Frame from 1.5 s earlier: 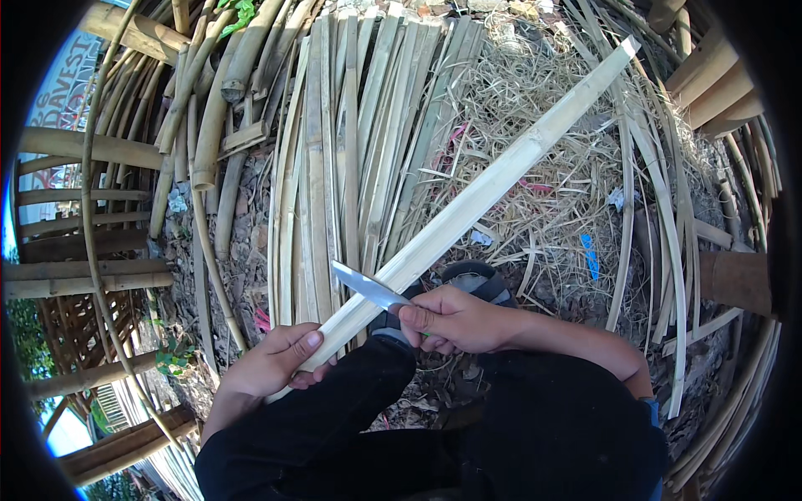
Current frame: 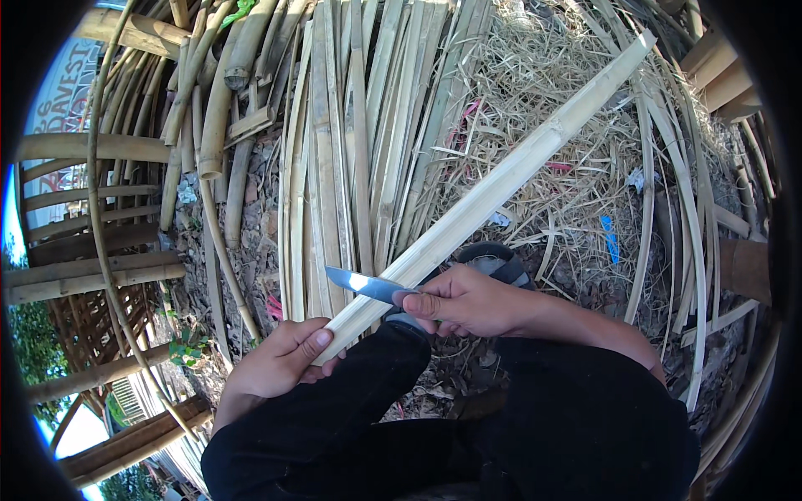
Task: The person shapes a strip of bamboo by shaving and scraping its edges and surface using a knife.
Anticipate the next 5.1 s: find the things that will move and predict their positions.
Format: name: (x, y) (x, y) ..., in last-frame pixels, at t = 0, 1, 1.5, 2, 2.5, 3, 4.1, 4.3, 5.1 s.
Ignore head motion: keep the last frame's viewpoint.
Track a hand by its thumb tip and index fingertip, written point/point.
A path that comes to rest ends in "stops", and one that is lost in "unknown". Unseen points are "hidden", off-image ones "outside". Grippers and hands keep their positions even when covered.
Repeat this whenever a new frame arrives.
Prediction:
long pale bamboo strip: (461, 222) (425, 193) (428, 187) (428, 173) (426, 176) (430, 178) (406, 175) (416, 177) (421, 185)
green-handled knife: (390, 293) (382, 271) (416, 253) (403, 254) (417, 237) (559, 105) (483, 133) (489, 147) (491, 145)
left hand: (331, 331)/(345, 343) (317, 307)/(336, 333) (316, 312)/(331, 341) (317, 300)/(335, 318) (319, 308)/(335, 327) (308, 314)/(325, 334) (315, 306)/(332, 325) (310, 310)/(328, 330) (316, 310)/(332, 329)
right hand: (403, 299)/(438, 334) (390, 292)/(423, 280) (419, 270)/(453, 264) (415, 267)/(447, 264) (419, 251)/(454, 234) (570, 129)/(574, 156) (484, 153)/(511, 165) (499, 161)/(521, 169) (497, 161)/(519, 169)

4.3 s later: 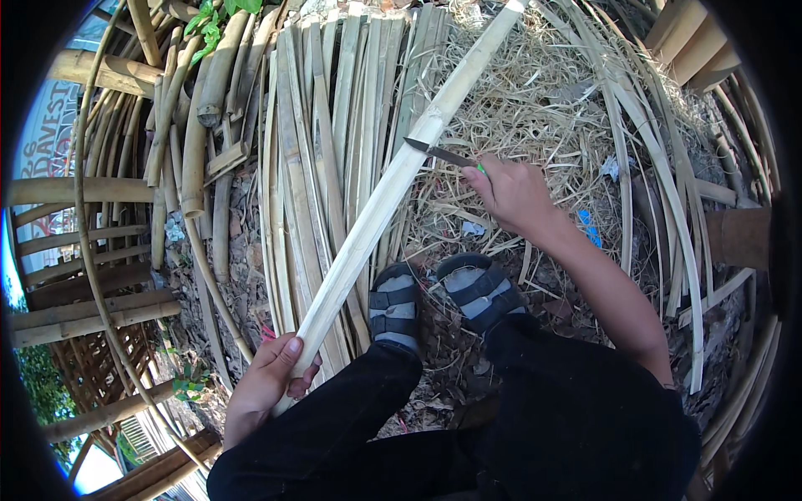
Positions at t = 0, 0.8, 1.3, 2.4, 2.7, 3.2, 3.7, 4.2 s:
long pale bamboo strip: (386, 198) (392, 205) (404, 197) (409, 205) (393, 203) (391, 199) (385, 202) (396, 201)
green-handled knife: (455, 159) (457, 156) (382, 255) (382, 267) (443, 155) (371, 281) (446, 149) (373, 267)
left hand: (297, 336)/(317, 354) (303, 336)/(321, 353) (308, 333)/(326, 351) stops
right hand: (465, 172)/(490, 177) (464, 173)/(489, 177) (391, 271)/(433, 258) (395, 277)/(427, 262) (451, 174)/(478, 186) (384, 286)/(416, 270) (454, 168)/(478, 175) (384, 276)/(420, 257)

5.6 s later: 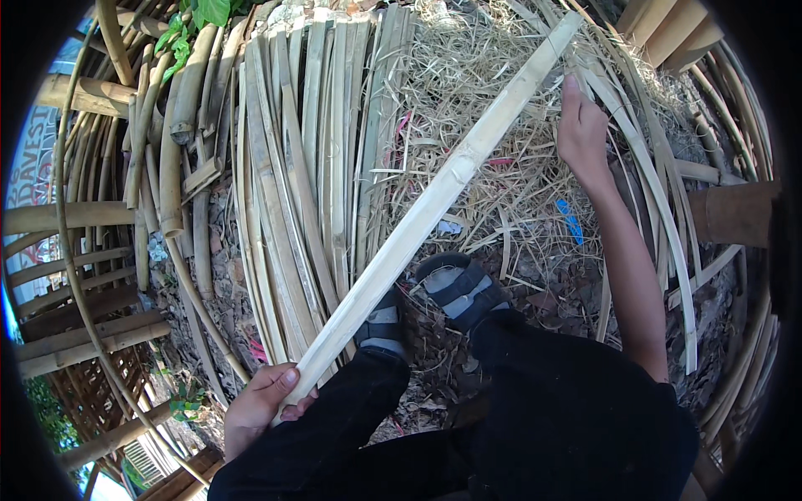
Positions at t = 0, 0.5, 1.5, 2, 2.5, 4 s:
long pale bamboo strip: (420, 223) (396, 221) (427, 183) (385, 203) (395, 215) (407, 245)
green-handled knife: (570, 65) (443, 176) (517, 90) (482, 119) (397, 243) (384, 295)
left hand: (296, 369)/(316, 394) (297, 363)/(314, 382) (284, 359)/(304, 376) (345, 248)/(339, 223) (391, 251)/(391, 267) (385, 309)/(390, 306)
right hand: (566, 79)/(564, 110) (448, 189)/(477, 187) (490, 93)/(475, 116) (432, 128)/(429, 159) (402, 260)/(434, 251) (393, 306)/(426, 279)

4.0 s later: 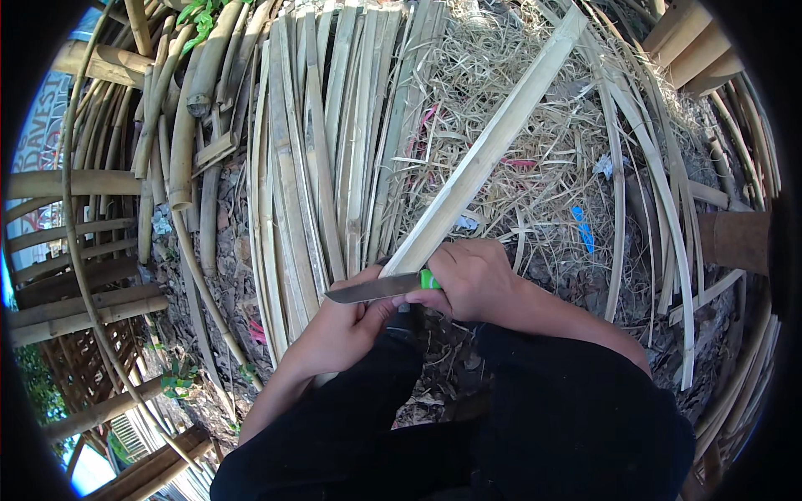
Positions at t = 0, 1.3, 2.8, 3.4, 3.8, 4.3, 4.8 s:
long pale bamboo strip: (426, 235) (374, 230) (416, 261) (406, 264) (392, 254) (416, 272) (434, 286)
green-handled knife: (399, 284) (540, 109) (415, 305) (431, 305) (426, 300) (410, 311) (403, 315)
left hand: (398, 298)/(403, 296) (359, 292)/(362, 304) (378, 325)/(379, 331) (364, 334)/(368, 342) (355, 332)/(358, 341) (370, 337)/(369, 345) (379, 348)/(375, 354)
right hand: (408, 296)/(442, 271) (557, 135)/(564, 159) (430, 306)/(439, 310) (449, 308)/(456, 310) (438, 305)/(450, 305) (424, 331)/(429, 336) (422, 326)/(441, 346)

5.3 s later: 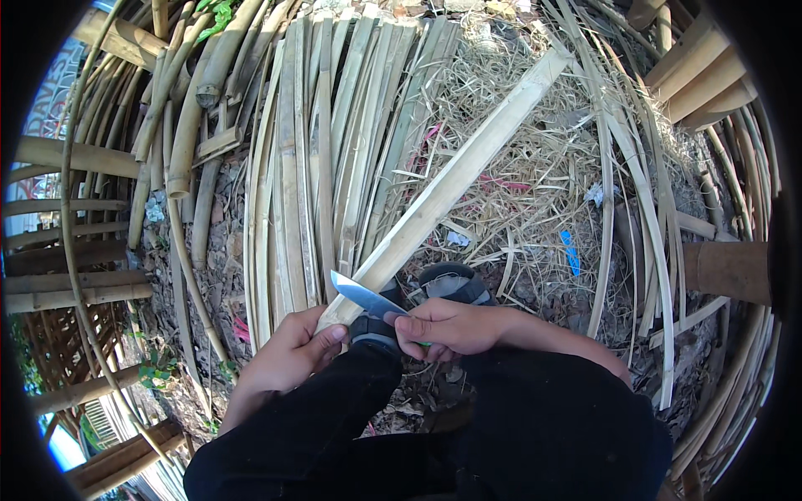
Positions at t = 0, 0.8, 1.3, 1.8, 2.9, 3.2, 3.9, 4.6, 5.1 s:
long pale bamboo strip: (382, 266) (420, 296) (370, 304) (405, 299) (374, 302) (416, 302) (418, 303) (385, 319) (419, 313)
green-handled knife: (386, 308) (390, 324) (438, 276) (381, 331) (456, 269) (373, 347) (384, 344) (423, 311) (383, 360)
left hand: (345, 326)/(345, 340) (358, 354)/(351, 362) (323, 352)/(321, 368) (350, 333)/(345, 360) (287, 355)/(286, 387) (340, 332)/(333, 369) (358, 344)/(353, 369) (318, 351)/(308, 388) (345, 358)/(355, 365)
right hand: (393, 320)/(431, 354) (405, 337)/(439, 362) (445, 307)/(459, 339) (394, 349)/(414, 374) (455, 294)/(473, 326) (384, 368)/(420, 376) (387, 359)/(434, 370) (429, 325)/(460, 350) (392, 372)/(429, 382)

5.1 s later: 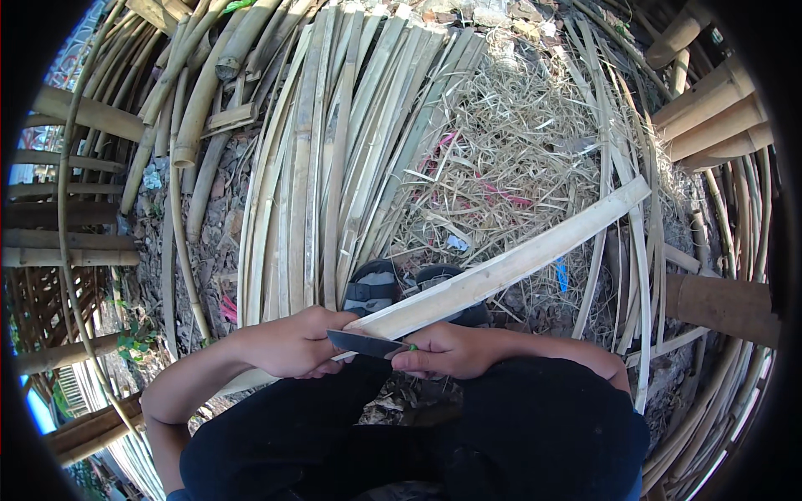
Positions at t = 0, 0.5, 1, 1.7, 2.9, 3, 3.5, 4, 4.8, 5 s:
long pale bamboo strip: (426, 307) (426, 303) (390, 289) (421, 290) (372, 286) (384, 269) (417, 288) (409, 276) (389, 275) (385, 277)
green-handled knife: (386, 348) (388, 344) (450, 274) (398, 314) (412, 298) (388, 306) (387, 316) (395, 302) (411, 291) (414, 293)
left hand: (351, 343)/(359, 350) (342, 345)/(359, 349) (321, 328)/(312, 354) (359, 329)/(340, 342) (309, 336)/(296, 348) (325, 322)/(312, 328) (344, 329)/(328, 313) (344, 323)/(320, 316) (321, 327)/(298, 325) (311, 330)/(290, 326)
right hand: (396, 360)/(426, 374) (401, 357)/(414, 368) (434, 313)/(445, 338) (406, 327)/(432, 355) (418, 316)/(428, 338) (398, 327)/(407, 344) (400, 324)/(423, 356) (409, 312)/(425, 346) (424, 302)/(435, 333) (430, 303)/(439, 333)

